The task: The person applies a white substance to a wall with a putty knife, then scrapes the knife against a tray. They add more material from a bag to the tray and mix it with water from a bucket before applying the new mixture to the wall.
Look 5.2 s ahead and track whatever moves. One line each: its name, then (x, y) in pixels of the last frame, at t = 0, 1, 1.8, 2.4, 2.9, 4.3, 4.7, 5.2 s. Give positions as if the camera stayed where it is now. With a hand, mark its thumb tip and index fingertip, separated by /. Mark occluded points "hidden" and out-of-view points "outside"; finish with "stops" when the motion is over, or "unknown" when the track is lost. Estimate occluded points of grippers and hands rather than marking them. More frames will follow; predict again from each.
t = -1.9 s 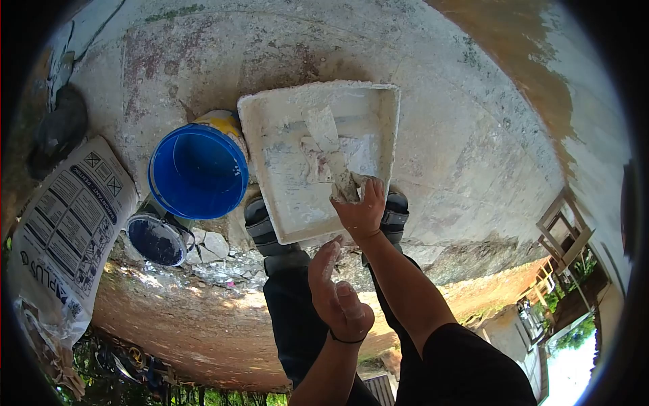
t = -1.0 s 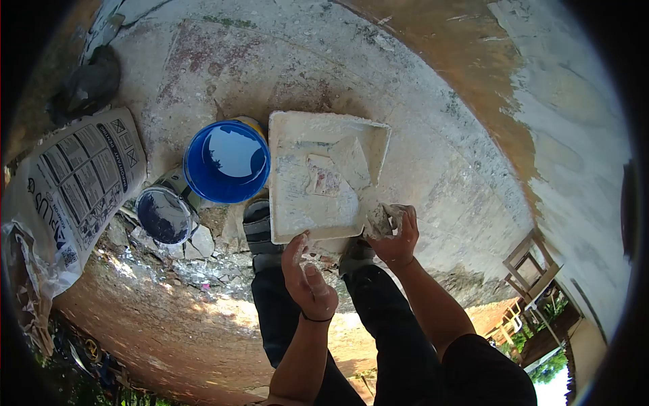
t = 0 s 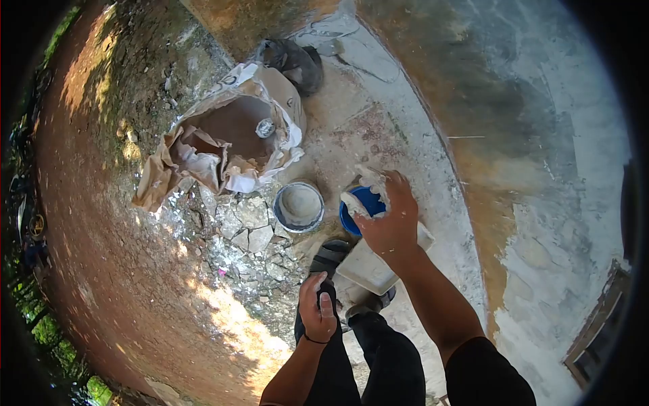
wide flat plaster scraper: (387, 246) (392, 242) (403, 229) (402, 228) (405, 226) (403, 224) (395, 236) (394, 235)
left hand: (327, 294)/(325, 276) (399, 276)/(394, 268) (399, 271)/(395, 264) (401, 271)/(396, 263) (408, 243)/(405, 236) (401, 242)/(400, 236) (390, 244)/(388, 237) (394, 246)/(393, 239)
right hand: (353, 212)/(365, 181) (389, 257)/(393, 247) (407, 238)/(408, 232) (402, 239)/(403, 232) (407, 235)/(407, 231) (405, 234)/(405, 230) (396, 247)/(398, 241) (395, 248)/(395, 240)

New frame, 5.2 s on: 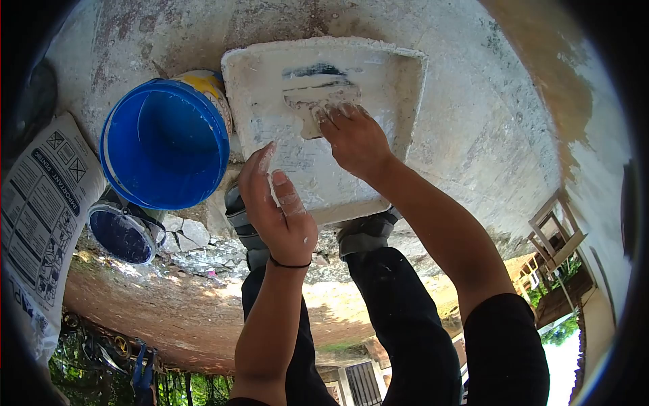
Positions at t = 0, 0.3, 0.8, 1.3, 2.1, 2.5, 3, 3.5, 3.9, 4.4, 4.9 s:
wide flat plaster scraper: (320, 104) (312, 112) (312, 106) (312, 65) (312, 67) (319, 91) (321, 70) (324, 70) (329, 59) (342, 105) (335, 109)
left hand: (279, 175)/(273, 149) (273, 175)/(268, 146) (272, 172)/(269, 145) (277, 170)/(269, 130) (224, 204)/(217, 126) (300, 183)/(274, 112) (282, 184)/(258, 108) (292, 178)/(270, 108) (300, 186)/(278, 113) (317, 197)/(293, 119) (283, 190)/(270, 114)
right hand: (331, 135)/(321, 118) (324, 143)/(316, 125) (319, 136)/(309, 115) (313, 94)/(309, 77) (317, 91)/(315, 75) (324, 119)/(316, 100) (331, 91)/(323, 76) (324, 95)/(321, 79) (332, 84)/(324, 68) (351, 125)/(346, 106) (340, 127)/(335, 107)

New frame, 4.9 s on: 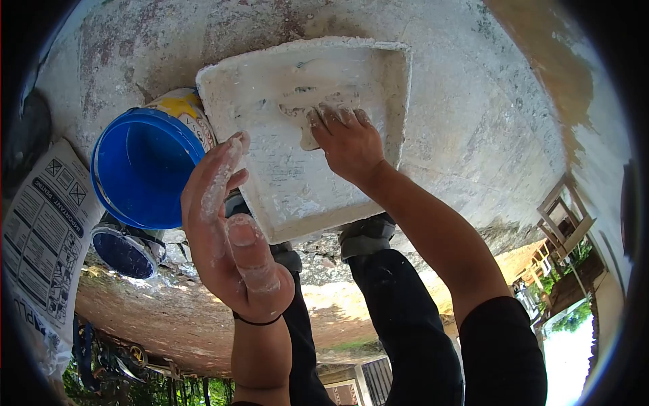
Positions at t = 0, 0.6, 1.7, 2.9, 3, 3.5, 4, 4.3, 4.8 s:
wide flat plaster scraper: (316, 115) (283, 71) (269, 73) (283, 95) (295, 93) (291, 86) (301, 76) (313, 80) (311, 83)
left hand: (231, 225)/(218, 144) (189, 232)/(183, 151) unknown
right hand: (323, 133)/(316, 112) (281, 97)/(278, 82) (285, 95)/(277, 89) (285, 125)/(277, 112) (297, 122)/(285, 109) (289, 118)/(284, 101) (306, 101)/(299, 83) (323, 99)/(316, 83) (325, 98)/(320, 88)

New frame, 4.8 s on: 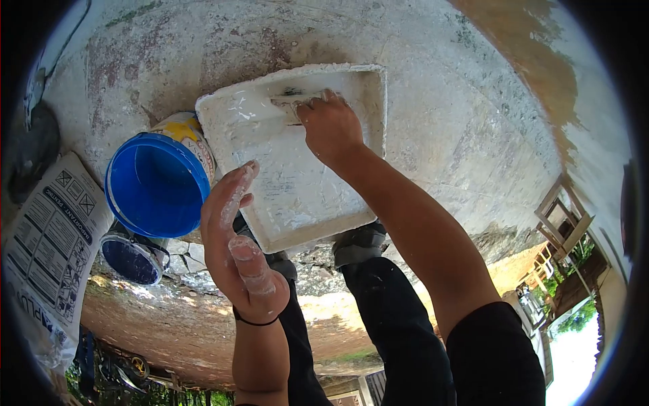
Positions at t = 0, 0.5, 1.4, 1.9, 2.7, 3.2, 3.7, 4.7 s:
wide flat plaster scraper: (300, 104) (304, 101) (297, 107) (305, 128) (313, 134) (325, 150) stops
left hand: (233, 251)/(237, 173) (241, 261)/(246, 188) (216, 266)/(226, 191) (191, 279)/(201, 200) (219, 330)/(220, 242) (158, 405)/(148, 343) unknown
right hand: (308, 121)/(303, 111) (311, 118)/(308, 112) (300, 132)/(293, 113) (306, 155)/(297, 136) (315, 166)/(306, 145) (311, 213)/(301, 183) unknown

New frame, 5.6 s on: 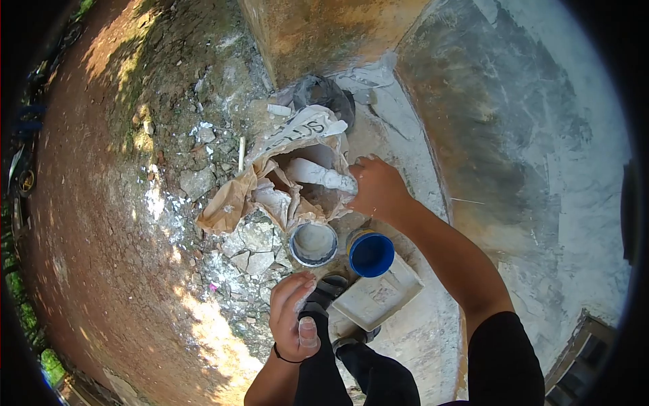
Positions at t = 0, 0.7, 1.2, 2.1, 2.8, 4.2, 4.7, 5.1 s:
plaster-coated putty knife with handle: (324, 178) (382, 220) (423, 287) (405, 296) (402, 292) (401, 291) (418, 279) (362, 207)
left hand: (312, 319)/(310, 284) (363, 318)/(360, 278) (432, 305)/(429, 287) (423, 309)/(420, 300) (423, 306)/(420, 298) (419, 303)/(419, 294) (426, 315)/(427, 296) (366, 347)/(362, 325)
right hand: (350, 204)/(354, 180) (395, 253)/(409, 228) (420, 309)/(430, 300) (392, 306)/(398, 308) (389, 303)/(397, 305) (389, 301)/(396, 305) (415, 303)/(427, 291) (369, 229)/(385, 203)

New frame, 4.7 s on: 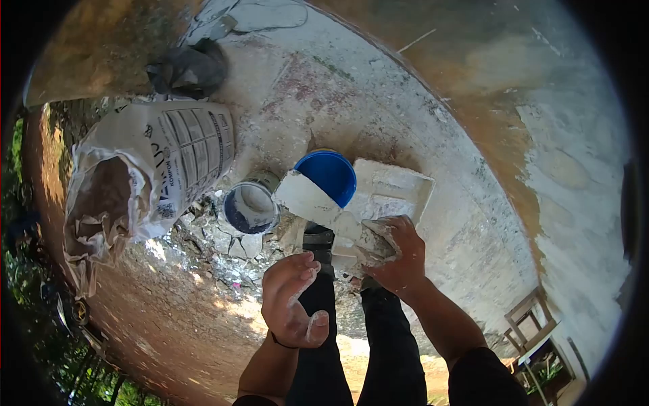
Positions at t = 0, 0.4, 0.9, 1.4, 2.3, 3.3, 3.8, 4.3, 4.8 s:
plaster-coated putty knife with handle: (333, 215) (96, 214) hidden hidden hidden hidden hidden hidden hidden
wide flat plaster scraper: (390, 207) (390, 207) (390, 207) (386, 205) (415, 210) hidden hidden (552, 399) (550, 395)
rectangular plaster mixing tray: (382, 208) (382, 208) (382, 208) (375, 209) (409, 225) hidden outside outside (543, 397)
left hand: (328, 308)/(311, 271) (184, 386)/(164, 358) (337, 248)/(327, 235) (342, 235)/(341, 222) (376, 259)/(378, 235) unknown
right hand: (357, 255)/(370, 226) (120, 233)/(104, 196) (385, 230)/(391, 214) (387, 223)/(386, 210) (432, 218)/(429, 209) unknown

